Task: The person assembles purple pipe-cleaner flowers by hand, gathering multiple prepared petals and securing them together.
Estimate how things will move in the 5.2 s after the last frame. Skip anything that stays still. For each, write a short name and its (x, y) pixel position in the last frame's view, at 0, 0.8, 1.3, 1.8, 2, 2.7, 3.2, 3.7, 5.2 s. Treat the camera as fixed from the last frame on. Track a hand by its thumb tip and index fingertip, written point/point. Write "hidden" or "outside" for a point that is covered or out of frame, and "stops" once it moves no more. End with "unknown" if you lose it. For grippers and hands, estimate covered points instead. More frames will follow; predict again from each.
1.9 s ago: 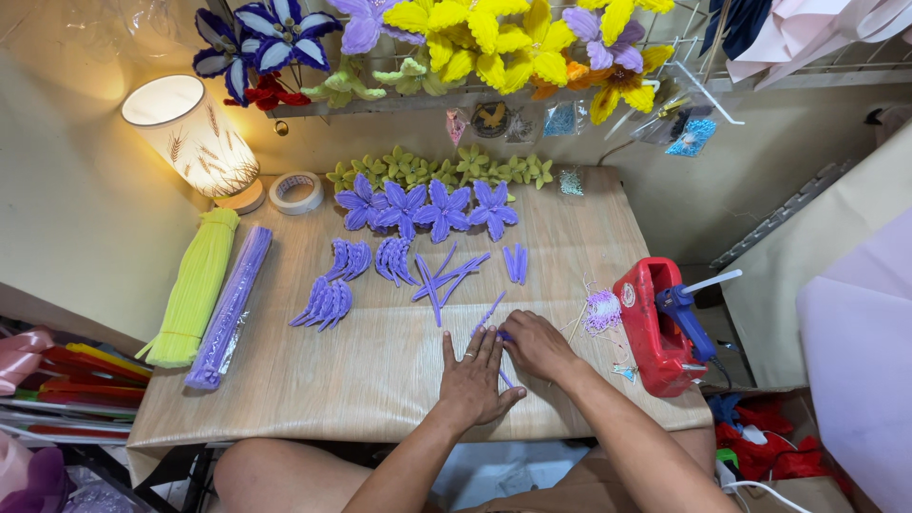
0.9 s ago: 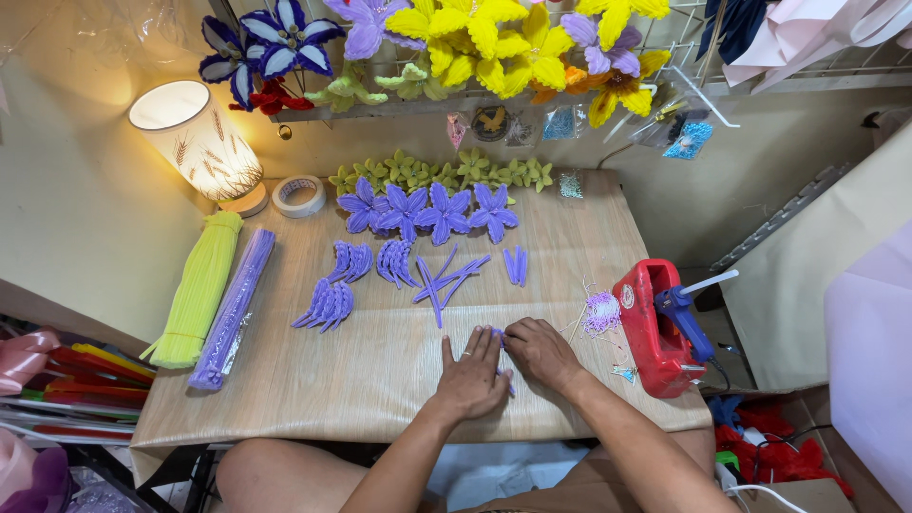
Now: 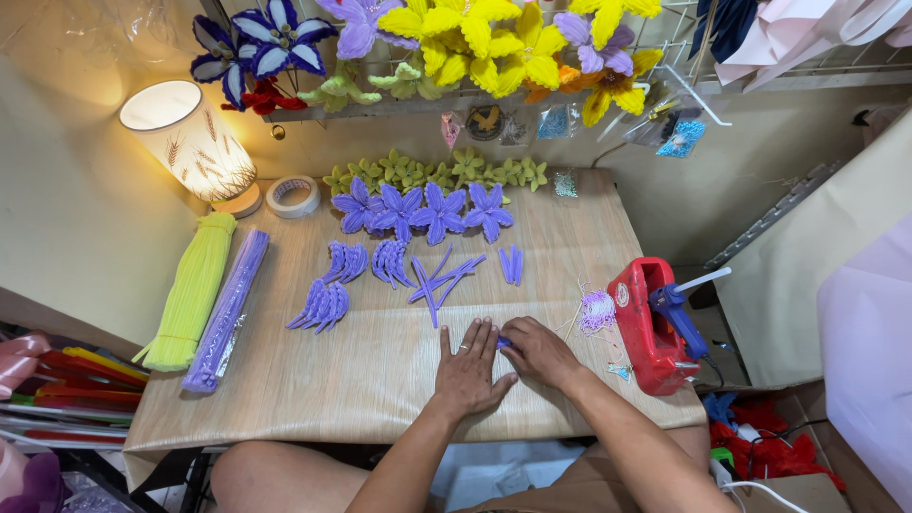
purple pipe-cleaner petal: (500, 342) (496, 337) (484, 336) (499, 335) (501, 340) (499, 334) (495, 334) (486, 351) (478, 356)
left hand: (518, 373)/(496, 332) (525, 373)/(493, 329) (499, 368)/(454, 326) (527, 374)/(500, 328) (526, 375)/(500, 328) (530, 374)/(500, 328) (530, 374)/(499, 327) (494, 342)/(496, 340) (497, 343)/(501, 352)

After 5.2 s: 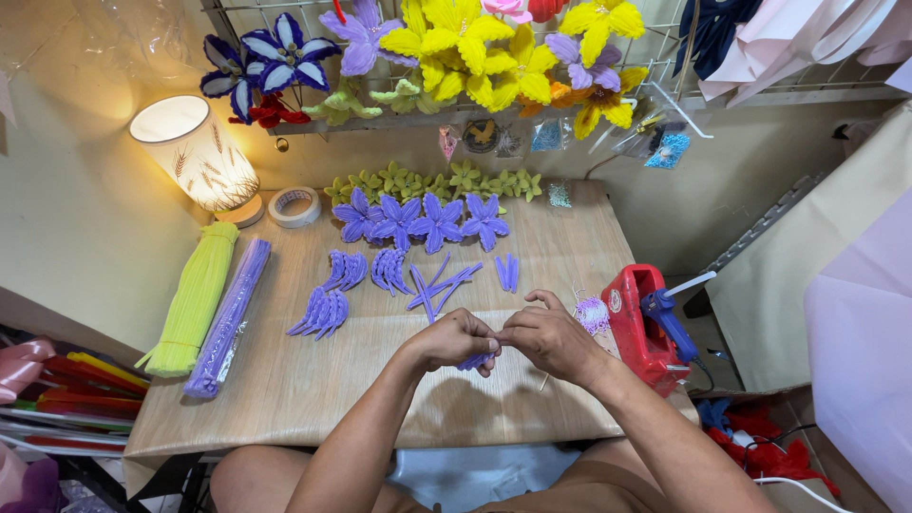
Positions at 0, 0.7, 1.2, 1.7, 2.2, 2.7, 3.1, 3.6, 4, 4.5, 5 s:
purple pipe-cleaner petal: (476, 359) (499, 328) (523, 335) (513, 342) (498, 320) (497, 325) (506, 336) (483, 373) (512, 353) (516, 354) (514, 305)
left hand: (495, 346)/(498, 355) (494, 330)/(500, 338) (506, 342)/(511, 343) (492, 344)/(500, 350) (491, 327)/(492, 330) (491, 330)/(496, 344) (496, 331)/(496, 336) (501, 368)/(497, 378) (508, 353)/(510, 358) (501, 348)/(508, 351) (511, 326)/(509, 316)
right hand: (504, 341)/(501, 340) (516, 326)/(513, 326) (516, 330)/(513, 332) (516, 329)/(509, 329) (503, 325)/(502, 330) (506, 325)/(501, 323) (512, 334)/(509, 346) (512, 357)/(517, 366) (518, 349)/(517, 366) (520, 347)/(521, 357) (524, 325)/(513, 327)

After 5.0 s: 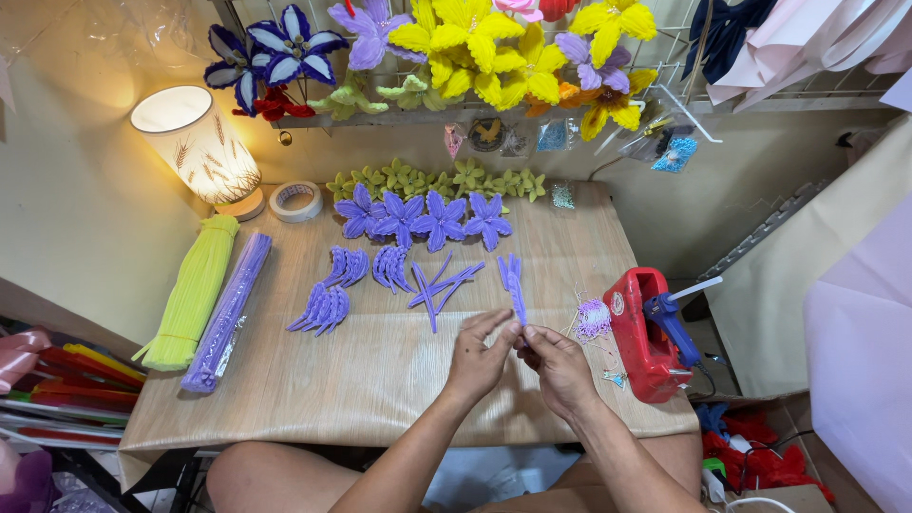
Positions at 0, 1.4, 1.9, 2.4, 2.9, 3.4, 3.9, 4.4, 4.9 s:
purple pipe-cleaner petal: (519, 306) (527, 335) (524, 337) (521, 335) (531, 336) (528, 336) (526, 328) stops
left hand: (516, 327)/(514, 317) (522, 338)/(534, 348) (525, 348)/(531, 355) (519, 355)/(523, 362) (519, 347)/(529, 356) (525, 357)/(530, 369) (524, 340)/(533, 354) (526, 352)/(534, 363) (525, 350)/(533, 360)
right hand: (528, 327)/(517, 328) (514, 331)/(501, 337) (510, 336)/(488, 319) (515, 323)/(504, 314) (510, 330)/(490, 328) (517, 323)/(513, 309) (509, 326)/(505, 349) (521, 318)/(512, 308) (502, 326)/(495, 349)

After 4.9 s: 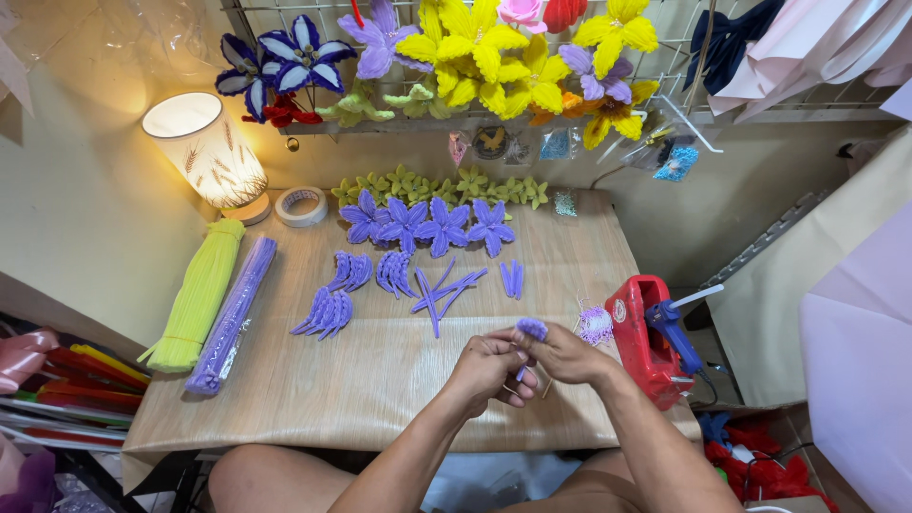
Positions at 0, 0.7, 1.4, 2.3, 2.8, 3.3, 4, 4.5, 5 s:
purple pipe-cleaner petal: (530, 332) (531, 339) (516, 318) (512, 327) (516, 333) (517, 336) (518, 334) (517, 327) (509, 316)
left hand: (526, 355)/(534, 364) (532, 354)/(534, 361) (495, 321)/(502, 310) (504, 326)/(516, 292) (513, 319)/(523, 292) (513, 325)/(520, 293) (510, 322)/(522, 290) (500, 319)/(512, 286) (486, 315)/(495, 282)
right hand: (503, 330)/(496, 353) (512, 346)/(488, 350) (530, 319)/(527, 332) (513, 337)/(511, 330) (517, 341)/(516, 324) (517, 338)/(511, 330) (521, 339)/(516, 335) (513, 341)/(523, 315) (516, 333)/(516, 328)

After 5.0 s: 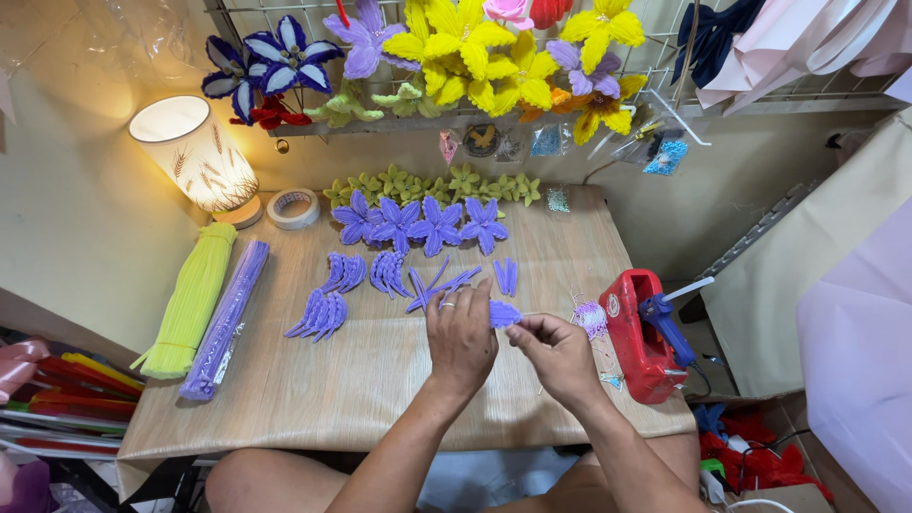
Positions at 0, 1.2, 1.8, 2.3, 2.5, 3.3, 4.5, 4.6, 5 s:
purple pipe-cleaner petal: (503, 313) (523, 328) (518, 340) (500, 332) (392, 324) (375, 313) stops
folded purple pipe cleaner: (420, 292) (420, 292) (420, 292) (420, 292) (420, 292) (426, 292) (503, 316) stops
left hand: (480, 313)/(488, 280) (518, 335)/(532, 350) (513, 337)/(522, 347) (492, 346)/(499, 353) (404, 324)/(410, 322) (431, 326)/(420, 327) (500, 352)/(496, 346) (497, 349)/(497, 349) (491, 347)/(493, 350)
right hand: (510, 330)/(510, 324) (511, 335)/(497, 331) (513, 338)/(498, 319) (506, 330)/(503, 313) (500, 371)/(493, 359) (490, 400)/(490, 385) (498, 353)/(495, 349) stops

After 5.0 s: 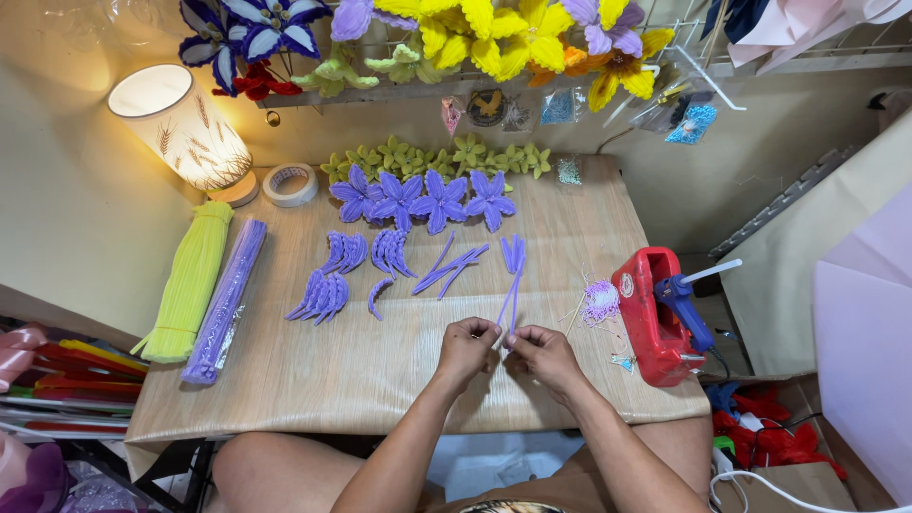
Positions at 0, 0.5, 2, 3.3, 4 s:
folded purple pipe cleaner: (512, 306) (515, 327) (517, 311) (506, 315) (519, 307)
short purple pipe cleaner: (504, 308) (511, 330) (477, 296) (466, 295) (464, 299)
left hand: (498, 330)/(500, 333) (495, 323)/(501, 335) (506, 328)/(504, 325) (490, 325)/(486, 317) (227, 330)/(202, 329)
right hand: (505, 338)/(504, 339) (541, 321)/(527, 314) (514, 330)/(511, 329) (502, 324)/(501, 325) (515, 344)/(513, 342)

